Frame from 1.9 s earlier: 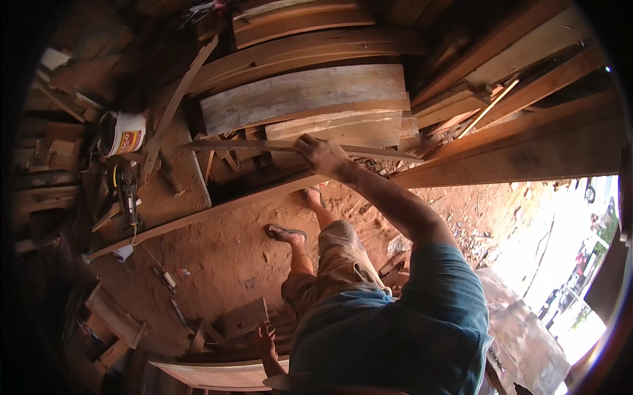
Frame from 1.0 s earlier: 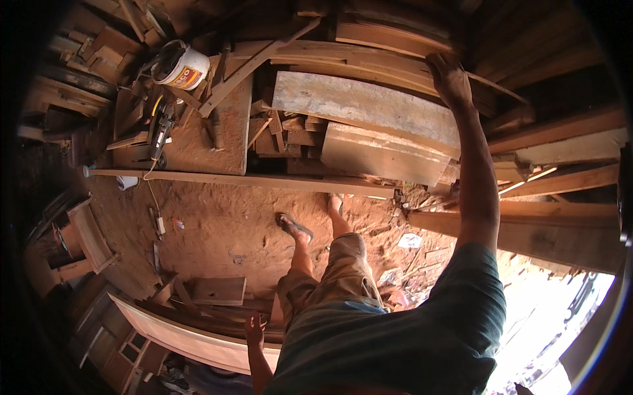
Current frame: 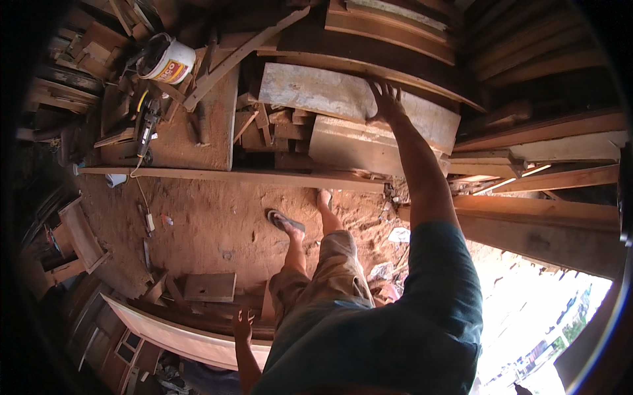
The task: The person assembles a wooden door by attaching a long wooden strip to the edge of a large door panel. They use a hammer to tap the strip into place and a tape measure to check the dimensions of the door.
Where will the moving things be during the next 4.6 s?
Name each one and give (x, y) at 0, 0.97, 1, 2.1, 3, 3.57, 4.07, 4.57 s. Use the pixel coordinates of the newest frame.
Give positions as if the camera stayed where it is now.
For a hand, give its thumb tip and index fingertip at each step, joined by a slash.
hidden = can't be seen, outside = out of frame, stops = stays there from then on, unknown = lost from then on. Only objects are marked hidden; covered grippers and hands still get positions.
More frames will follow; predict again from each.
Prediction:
wide white-stained plank: (361, 100) (356, 150) (356, 153) (358, 88) (352, 87) (352, 87) (352, 87) hidden
left hand: (245, 308)/(246, 306) (236, 297)/(234, 295) (237, 297)/(235, 295) (257, 314)/(259, 313) (240, 307)/(245, 308) (189, 300)/(195, 297) (159, 295)/(166, 293) (138, 272)/(142, 271)
right hand: (368, 123)/(374, 76) (363, 157)/(360, 147) (362, 159)/(359, 149) (384, 89)/(388, 76) (289, 182)/(299, 168) (212, 196)/(220, 187) (154, 189)/(161, 185) (107, 181)/(112, 174)

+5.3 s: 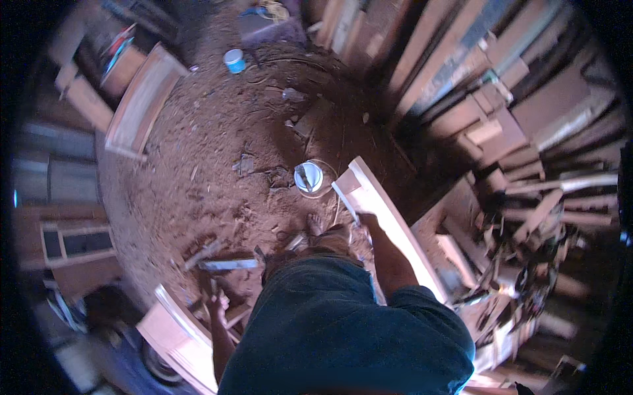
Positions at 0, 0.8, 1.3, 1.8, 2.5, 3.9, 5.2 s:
left hand: (217, 287)/(219, 294) (207, 122)/(207, 127) (280, 43)/(292, 44) (327, 31)/(336, 43) (368, 5)/(365, 2) (371, 4)/(373, 2) (393, 76)/(390, 74)
right hand: (355, 215)/(354, 211) (325, 170)/(328, 174) (297, 48)/(290, 52) (367, 44)/(368, 50) (396, 77)/(402, 83) (372, 69)/(371, 76) (267, 119)/(268, 119)

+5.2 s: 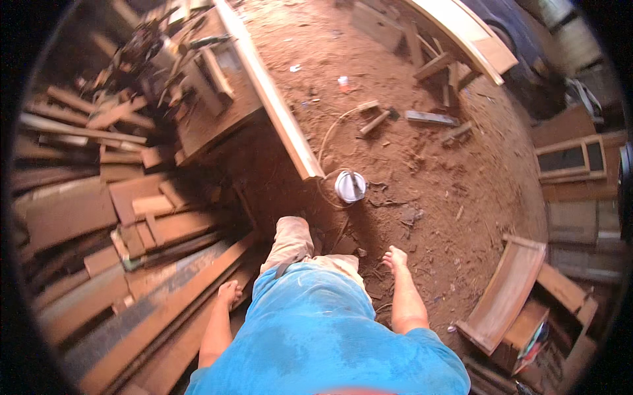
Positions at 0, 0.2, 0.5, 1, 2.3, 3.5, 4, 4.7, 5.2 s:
thick grey-sided wooden batten: (432, 118) (432, 118) (432, 118) (432, 118) (429, 120) (429, 127) (404, 75) (347, 12) (312, 12)
white-stained wooden batten: (456, 132) (456, 132) (456, 132) (456, 132) (456, 132) (460, 134) (408, 78) (364, 10) outside
left hand: (237, 280)/(240, 284) (231, 253)/(233, 257) (234, 165)/(236, 169) (306, 149)/(305, 154) (413, 136)/(410, 139) (426, 132)/(435, 138) (396, 80)/(411, 88) (356, 28)/(334, 31) (319, 20)/(316, 32)
right hand: (391, 246)/(389, 248) (383, 252)/(380, 255) (395, 235)/(392, 237) (434, 208)/(431, 211) (421, 112)/(425, 125) (458, 144)/(458, 148) (433, 105)/(430, 108) (398, 31)/(397, 30) outside

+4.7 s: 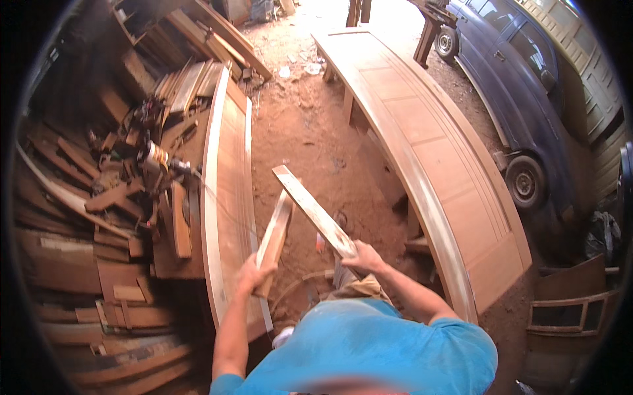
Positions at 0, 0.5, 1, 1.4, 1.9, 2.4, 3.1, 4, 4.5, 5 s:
thick grey-sided wooden batten: (273, 240) (253, 194) (251, 85) (280, 20) (322, 14) (336, 7) (299, 34) (308, 39) stops
white-stained wooden batten: (315, 214) (383, 102) (409, 102) (406, 97) stops
large grooved wooden door: (423, 138) (423, 138) (423, 138) (423, 138) (423, 138) (369, 52) (365, 65) (366, 56) (363, 61) (363, 66)
left hand: (276, 268)/(259, 256) (254, 226)/(249, 240) (251, 116)/(242, 119) (275, 31)/(273, 37) (307, 19)/(305, 28) (335, 34)/(331, 38) (346, 38)/(340, 46) (345, 28)/(341, 35) (343, 34)/(338, 41) (343, 39)/(337, 46)
right hand: (344, 262)/(353, 246) (376, 132)/(390, 135) (384, 112)/(402, 122) (321, 49)/(330, 54) (318, 16)/(316, 20) (323, 25)/(332, 32) (277, 43)/(272, 48) (311, 49)/(313, 56) (316, 56)/(318, 60) (311, 55)/(315, 58)

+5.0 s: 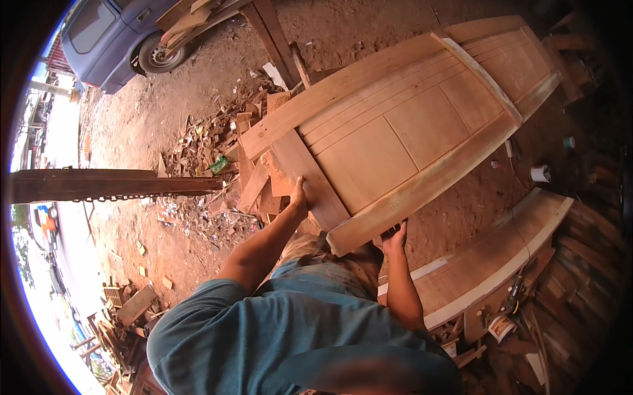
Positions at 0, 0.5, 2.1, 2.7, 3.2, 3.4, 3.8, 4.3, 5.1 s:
white-stained wooden batten: (481, 74) (481, 74) (481, 74) (481, 74) (495, 75) (544, 72) (571, 62) (565, 58) (551, 76)
large grooved wooden door: (420, 123) (423, 124) (436, 73) (436, 73) (436, 73) (436, 73) (436, 73) (436, 73) (517, 69)
left hand: (302, 176)/(308, 187) (301, 178)/(307, 188) (323, 184)/(315, 184) (478, 101)/(458, 101) (499, 71)/(491, 79) (546, 78)/(538, 74) (572, 78)/(565, 66) (566, 66)/(559, 59) (566, 98)/(562, 101)
right hand: (406, 218)/(392, 212) (399, 210)/(387, 206) (465, 237)/(458, 238) (531, 203)/(523, 201) (539, 216)/(533, 218) (554, 161)/(550, 161) (574, 105)/(570, 105) (559, 58)/(556, 60) (538, 49)/(535, 48)

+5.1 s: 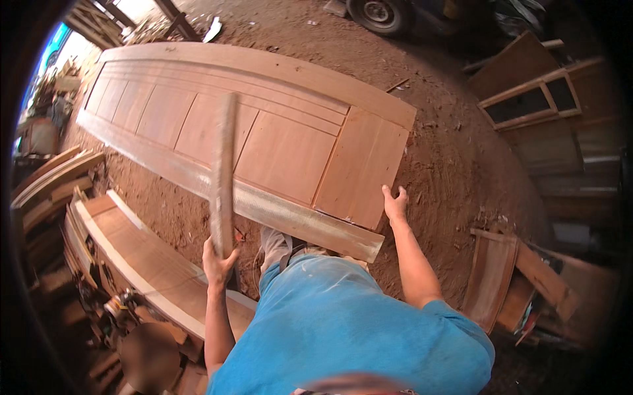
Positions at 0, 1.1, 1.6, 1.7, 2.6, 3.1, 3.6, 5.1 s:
white-stained wooden batten: (224, 183) (274, 235) (274, 234) (275, 233) hidden hidden hidden hidden
large grooved wooden door: (223, 133) (235, 131) (233, 133) (233, 132) (236, 131) (248, 138) (260, 138) (273, 134)
left hand: (237, 250)/(217, 235) (286, 242)/(266, 229) (265, 232)/(270, 227) (264, 231)/(272, 224) (261, 225)/(274, 205) (277, 223)/(279, 216) (289, 276)/(297, 263) (325, 228)/(306, 245)
right hand: (385, 186)/(397, 188) (394, 185)/(392, 186) (387, 183)/(386, 184) (387, 183)/(387, 184) (382, 184)/(382, 186) (381, 187)/(383, 188) (412, 102)/(414, 115) (381, 87)/(379, 101)

